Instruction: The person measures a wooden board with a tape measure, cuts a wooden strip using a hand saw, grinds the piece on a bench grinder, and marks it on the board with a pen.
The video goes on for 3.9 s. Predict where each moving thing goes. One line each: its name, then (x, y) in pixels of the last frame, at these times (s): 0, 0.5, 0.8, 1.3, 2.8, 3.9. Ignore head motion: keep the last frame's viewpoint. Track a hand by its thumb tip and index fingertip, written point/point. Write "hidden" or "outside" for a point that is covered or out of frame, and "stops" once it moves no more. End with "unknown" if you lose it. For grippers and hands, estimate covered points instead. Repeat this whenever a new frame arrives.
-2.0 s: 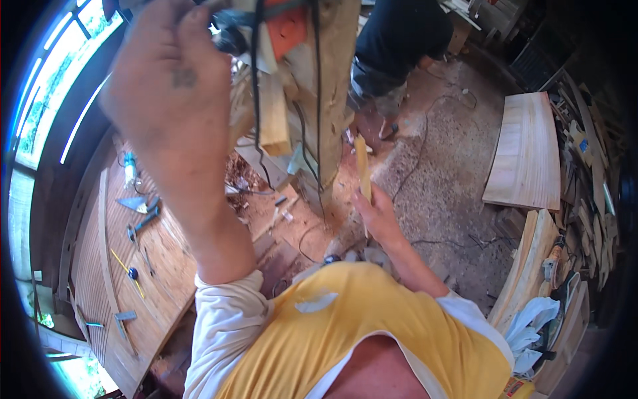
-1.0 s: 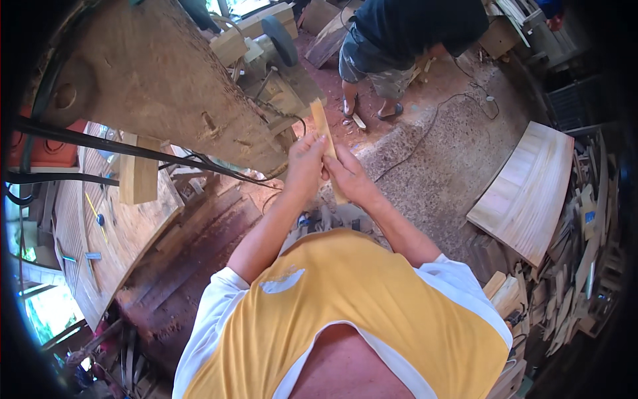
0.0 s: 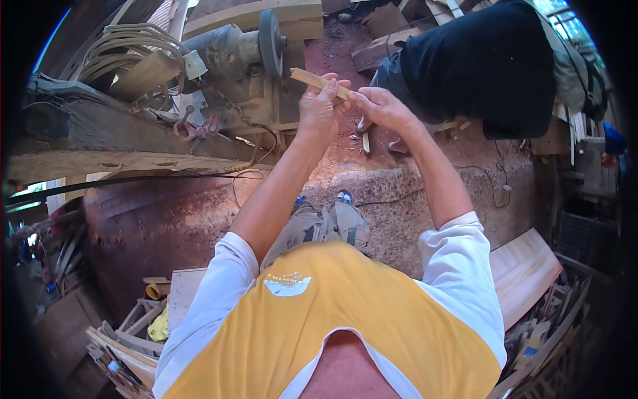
thin wooden strip: (329, 87) (315, 72) (314, 73) (317, 72) (309, 71) (309, 68)
left hand: (331, 79)/(331, 75) (318, 62)/(319, 62) (317, 62)/(318, 61) (319, 61)/(320, 61) (311, 62)/(314, 64) (313, 60)/(313, 60)
right hand: (348, 97)/(357, 109) (340, 72)/(351, 78) (340, 73)/(348, 78) (341, 74)/(351, 81) (335, 73)/(343, 75) (337, 69)/(344, 71)

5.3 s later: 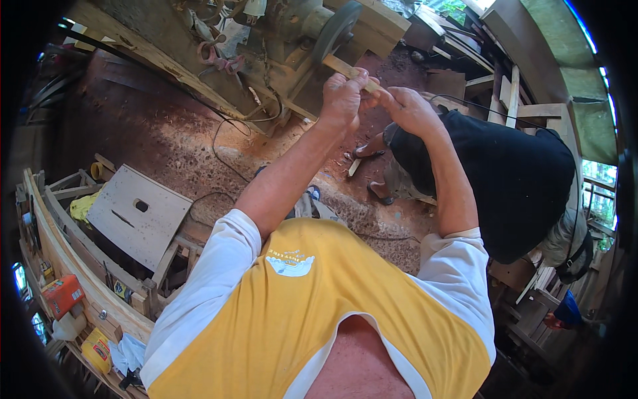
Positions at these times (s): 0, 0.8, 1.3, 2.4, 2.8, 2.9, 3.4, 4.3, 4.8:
thin wooden strip: (355, 76) (367, 91) (355, 79) (355, 77) (355, 76) (354, 75) (393, 115) (378, 123) (371, 108)
left hand: (363, 72)/(363, 71) (374, 91)/(377, 83) (362, 77)/(364, 73) (361, 73)/(362, 72) (362, 73)/(363, 71) (360, 70)/(362, 71) (376, 131)/(384, 113) (382, 116)/(385, 102) (376, 103)/(371, 104)
right hand: (376, 93)/(383, 101) (383, 103)/(368, 118) (378, 94)/(382, 105) (377, 92)/(384, 102) (377, 91)/(387, 101) (378, 90)/(389, 101) (401, 109)/(417, 93) (385, 142)/(369, 161) (391, 129)/(382, 144)

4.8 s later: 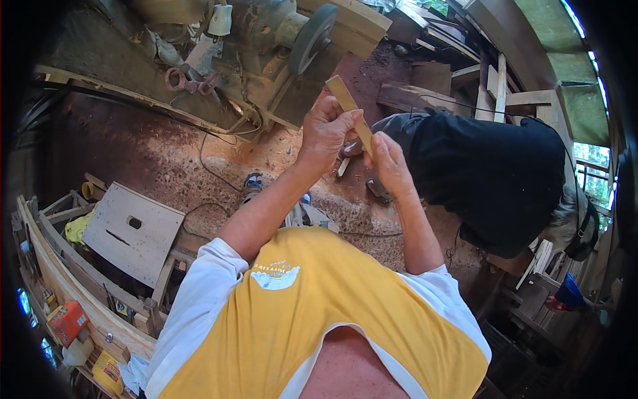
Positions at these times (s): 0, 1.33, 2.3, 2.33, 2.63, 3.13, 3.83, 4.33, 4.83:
thin wooden strip: (354, 116) (289, 102) (316, 109) (317, 111) (336, 96) (340, 87) (340, 84) stops
left hand: (359, 111)/(354, 112) (291, 107)/(288, 107) (300, 126)/(292, 126) (304, 125)/(296, 124) (344, 95)/(347, 104) (344, 80)/(348, 91) (345, 80)/(348, 91) (344, 79)/(347, 87) (344, 77)/(347, 85)
right hand: (376, 136)/(368, 151) (273, 135)/(267, 125) (332, 128)/(333, 143) (332, 129)/(333, 144) (362, 112)/(375, 125) (368, 99)/(385, 112) (368, 101)/(385, 117) (368, 99)/(385, 113) (368, 96)/(388, 114)

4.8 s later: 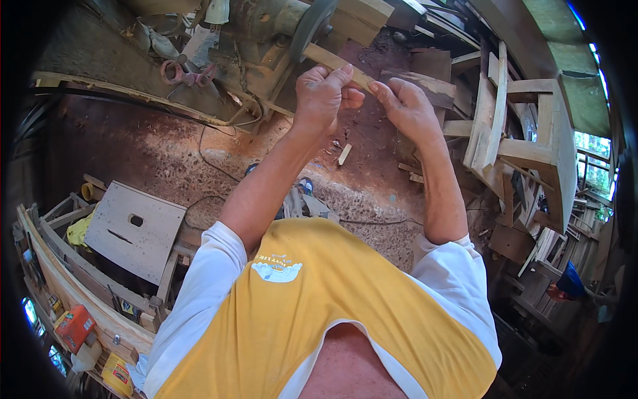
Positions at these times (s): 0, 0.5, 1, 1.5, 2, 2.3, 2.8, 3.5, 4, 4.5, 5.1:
thin wooden strip: (342, 68) (359, 121) (332, 126) (313, 132) (310, 121) (336, 103) (338, 76) (339, 73) (337, 73) (345, 77) (292, 101)
left hand: (346, 64)/(349, 72) (358, 125)/(357, 114) (337, 138)/(338, 134) (319, 136)/(323, 137) (314, 123)/(320, 122) (330, 104)/(337, 103) (339, 68)/(344, 75) (337, 67)/(341, 74) (335, 68)/(339, 75) (342, 82)/(349, 79) (295, 97)/(296, 87)
right hand: (371, 83)/(391, 101) (374, 129)/(390, 125) (343, 128)/(343, 123) (322, 118)/(320, 124) (324, 128)/(324, 121) (347, 129)/(343, 133) (367, 93)/(378, 95) (363, 92)/(380, 94) (360, 93)/(378, 90) (355, 104)/(357, 112) (294, 108)/(276, 108)

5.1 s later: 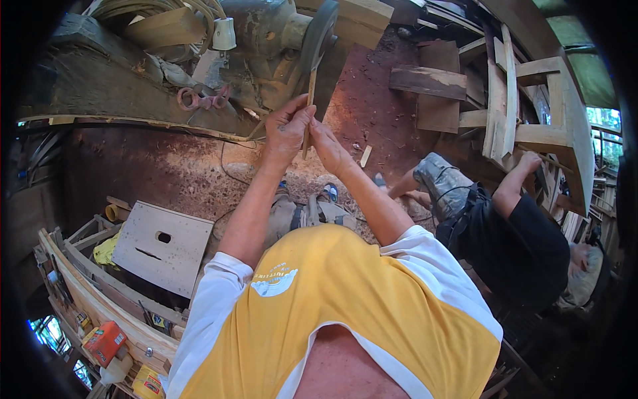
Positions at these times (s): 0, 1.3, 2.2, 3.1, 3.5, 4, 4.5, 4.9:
thin wooden strip: (309, 112) (307, 100) (291, 132) (287, 177) (285, 179) (284, 161) (244, 186) (175, 162)
left hand: (311, 108)/(311, 97) (319, 101)/(319, 96) (296, 133)/(302, 120) unknown
right hand: (311, 118)/(294, 120) (283, 155)/(302, 121) (294, 179)/(291, 157) (283, 195)/(296, 194) (282, 199)/(295, 200) (284, 186)/(297, 182) (255, 201)/(264, 188) (185, 175)/(188, 163)

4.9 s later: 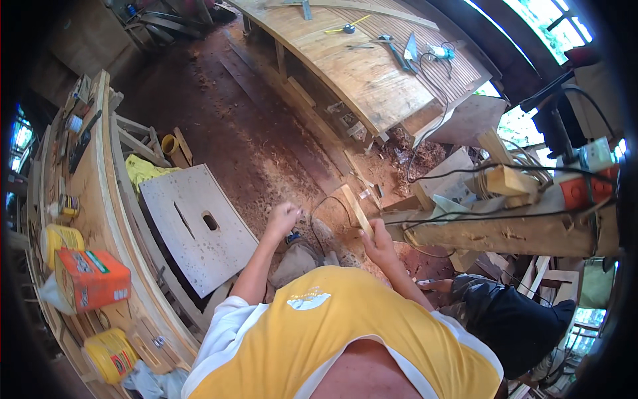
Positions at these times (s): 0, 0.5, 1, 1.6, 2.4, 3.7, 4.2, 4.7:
thin wooden strip: (359, 212) (329, 179) (321, 156) (306, 124) (267, 45) outside stops
left hand: (299, 210)/(298, 215) (270, 228)/(270, 231) (253, 202)/(252, 204) (260, 126)/(261, 126) (264, 45)/(266, 48) outside stops
right hand: (362, 231)/(370, 224) (336, 197)/(343, 190) (323, 167)/(332, 166) (305, 137)/(314, 132) (275, 53)/(277, 45) (278, 2)/outside stops

